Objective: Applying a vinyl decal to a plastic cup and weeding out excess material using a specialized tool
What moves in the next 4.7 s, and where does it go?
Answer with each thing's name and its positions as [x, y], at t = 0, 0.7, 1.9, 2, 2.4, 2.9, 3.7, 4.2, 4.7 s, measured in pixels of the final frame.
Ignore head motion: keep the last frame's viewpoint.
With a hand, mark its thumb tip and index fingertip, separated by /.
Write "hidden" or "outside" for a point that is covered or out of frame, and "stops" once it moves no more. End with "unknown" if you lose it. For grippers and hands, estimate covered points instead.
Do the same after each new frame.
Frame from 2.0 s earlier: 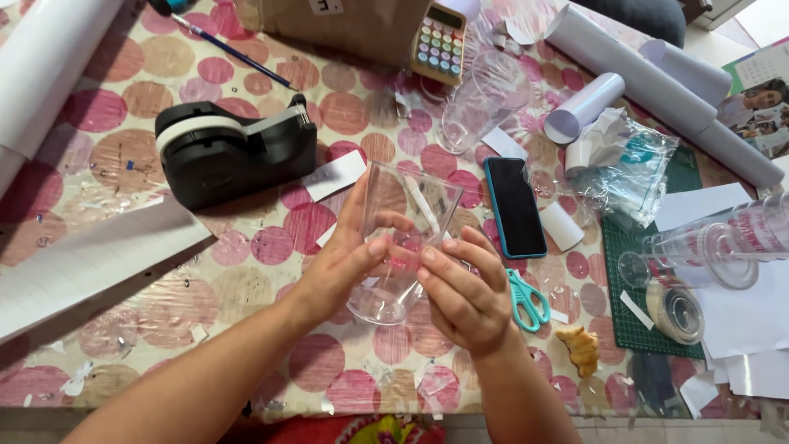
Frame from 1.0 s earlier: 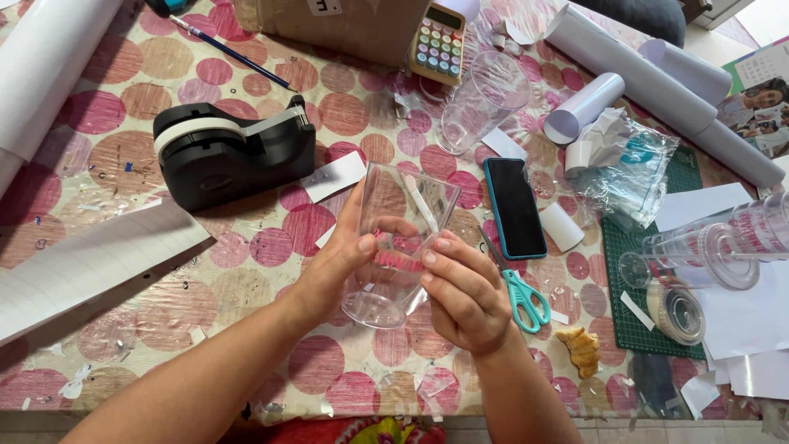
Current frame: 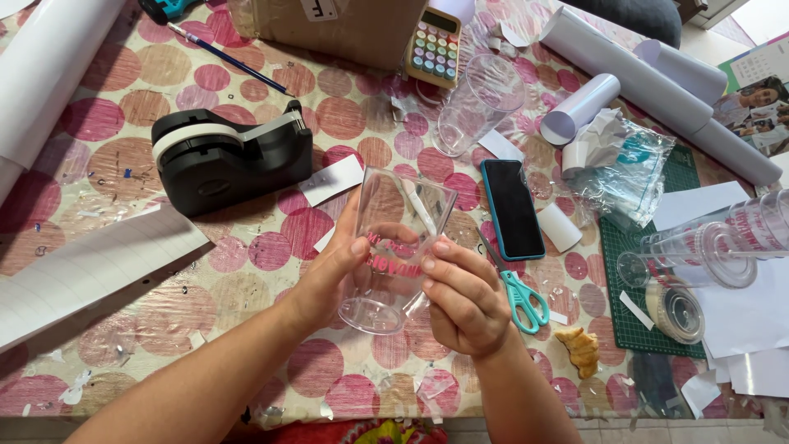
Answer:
left hand: [364, 244]/[374, 180] [373, 251]/[367, 176] [361, 247]/[370, 180] [362, 245]/[371, 178] [361, 246]/[371, 178] [354, 241]/[358, 167] [388, 249]/[351, 171] [385, 248]/[357, 174] [377, 246]/[358, 177]
right hand: [435, 291]/[420, 283] [436, 292]/[420, 284] [435, 289]/[424, 280] [436, 290]/[424, 281] [440, 294]/[429, 284] [447, 296]/[434, 266] [439, 256]/[428, 265] [433, 258]/[434, 262] [426, 266]/[436, 262]

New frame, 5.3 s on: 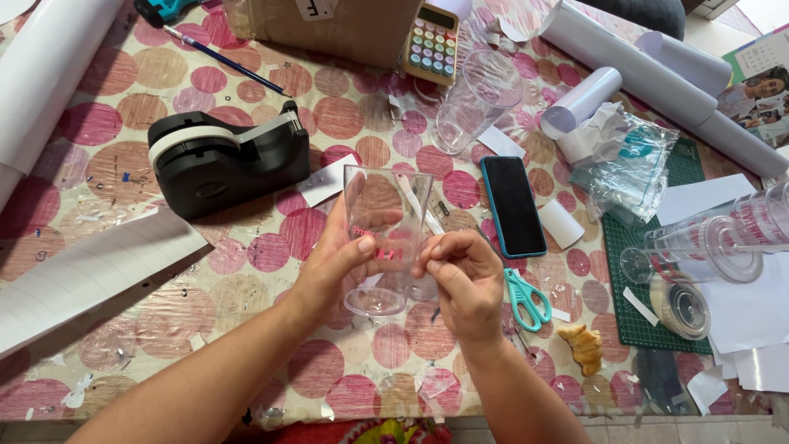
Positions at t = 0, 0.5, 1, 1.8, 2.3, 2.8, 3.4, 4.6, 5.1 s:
left hand: [371, 242]/[358, 177] [376, 252]/[355, 178] [389, 256]/[355, 176] [379, 249]/[355, 181] [374, 249]/[359, 181] [388, 259]/[354, 178] [401, 264]/[355, 180] [391, 256]/[370, 187] [401, 265]/[366, 183]
right hand: [429, 262]/[438, 259] [425, 262]/[434, 259] [404, 263]/[439, 259] [410, 258]/[446, 249] [412, 258]/[445, 251] [409, 262]/[444, 257] [413, 255]/[444, 264] [424, 251]/[453, 265] [422, 254]/[455, 271]

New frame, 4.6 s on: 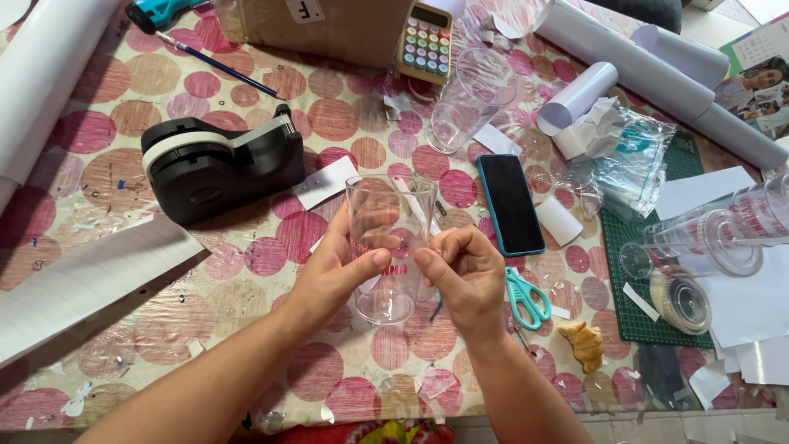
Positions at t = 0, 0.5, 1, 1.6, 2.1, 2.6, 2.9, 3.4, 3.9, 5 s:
clear plastic cup with pink lettering: [388, 248] [389, 247] [390, 253] [390, 253] [389, 252] [393, 258] [389, 254] [388, 255] [385, 251] [404, 288]
left hand: [386, 257]/[364, 188] [396, 265]/[360, 184] [399, 269]/[359, 187] [387, 260]/[365, 190] [392, 265]/[363, 188] [399, 270]/[366, 185] [385, 261]/[370, 192] [381, 258]/[373, 195] [378, 250]/[370, 190] [408, 292]/[396, 223]
right hand: [419, 250]/[448, 263] [417, 254]/[451, 270] [415, 259]/[451, 276] [424, 254]/[456, 276] [420, 257]/[451, 274] [417, 262]/[451, 278] [420, 259]/[454, 277] [421, 258]/[454, 278] [441, 251]/[473, 265] [599, 383]/[611, 372]

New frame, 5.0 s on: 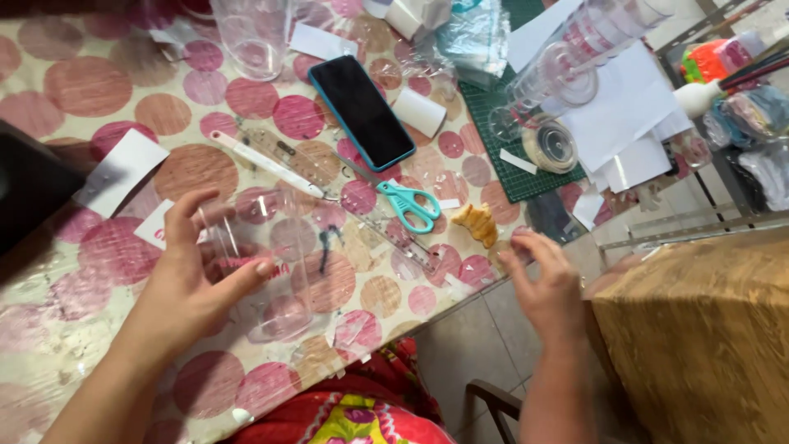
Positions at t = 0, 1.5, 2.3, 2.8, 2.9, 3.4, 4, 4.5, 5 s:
clear plastic cup with pink lettering: [263, 261] [220, 258] [223, 256] [222, 256] [223, 256] [224, 256] [224, 257] [228, 257] [221, 255]
white weeding hook tool: [271, 166] [360, 219] [360, 225] [360, 225] [360, 224] [361, 222] [362, 222] [380, 211] [387, 205]
left hand: [266, 266]/[220, 193] [249, 276]/[228, 223] [247, 270]/[234, 246] [247, 271]/[234, 247] [247, 271]/[235, 247] [249, 271]/[235, 247] [249, 271]/[235, 246] [251, 272]/[237, 253] [257, 277]/[217, 213]
right hand: [499, 258]/[507, 242] [302, 240]/[298, 225] [299, 248]/[296, 233] [300, 248]/[298, 236] [300, 248]/[298, 235] [300, 247]/[298, 234] [301, 248]/[299, 234] [314, 234]/[317, 226] [324, 223]/[328, 218]

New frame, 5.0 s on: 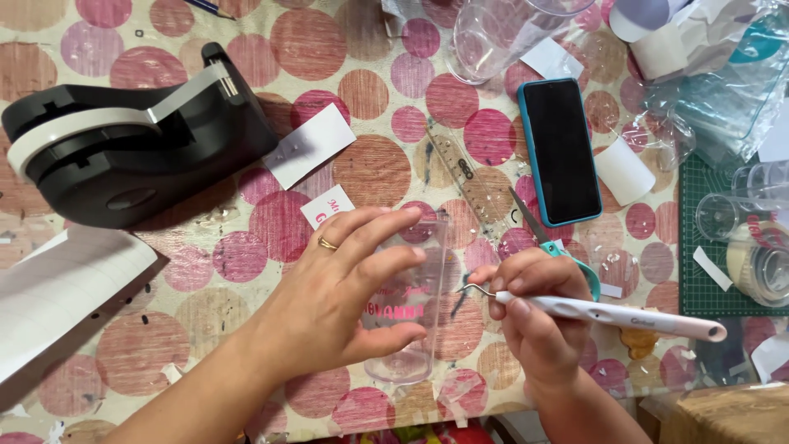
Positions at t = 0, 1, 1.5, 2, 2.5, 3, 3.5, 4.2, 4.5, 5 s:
clear plastic cup with pink lettering: [402, 297] [410, 301] [411, 301] [414, 299] stops
white weeding hook tool: [600, 313] [562, 343] [563, 349] [560, 360] [562, 355] [562, 346] [564, 340] [563, 332] stops
left hand: [424, 330]/[419, 255] [440, 349]/[413, 225] [443, 349]/[413, 224] [443, 349]/[414, 222] [442, 350]/[418, 232] [443, 353]/[425, 298] stops
right hand: [515, 299]/[518, 293] [484, 313]/[496, 309] [480, 316]/[494, 316] [474, 322]/[495, 323] [478, 319]/[496, 320] [479, 313]/[496, 314] stops

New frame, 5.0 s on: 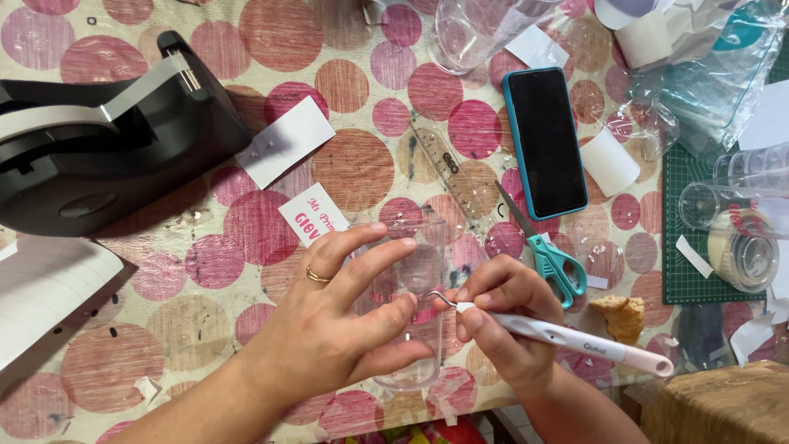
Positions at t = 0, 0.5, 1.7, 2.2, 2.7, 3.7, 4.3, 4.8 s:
clear plastic cup with pink lettering: [404, 305] [402, 304] [404, 302] [402, 304] [399, 307] [405, 313] [406, 312] [443, 370]
white weeding hook tool: [555, 334] [548, 362] [549, 368] [581, 327] [498, 335] [495, 311] [503, 300] [547, 360]
left hand: [435, 355]/[405, 304] [434, 354]/[398, 293] [433, 354]/[407, 301] [433, 351]/[412, 297] [424, 354]/[392, 232] [416, 369]/[399, 220] [398, 379]/[402, 221] [423, 430]/[452, 305]
right hand: [470, 312]/[485, 310] [460, 324]/[482, 325] [460, 324]/[483, 326] [504, 294]/[518, 295] [439, 322]/[472, 286] [427, 319]/[479, 270] [451, 278]/[476, 255] [496, 350]/[495, 301]

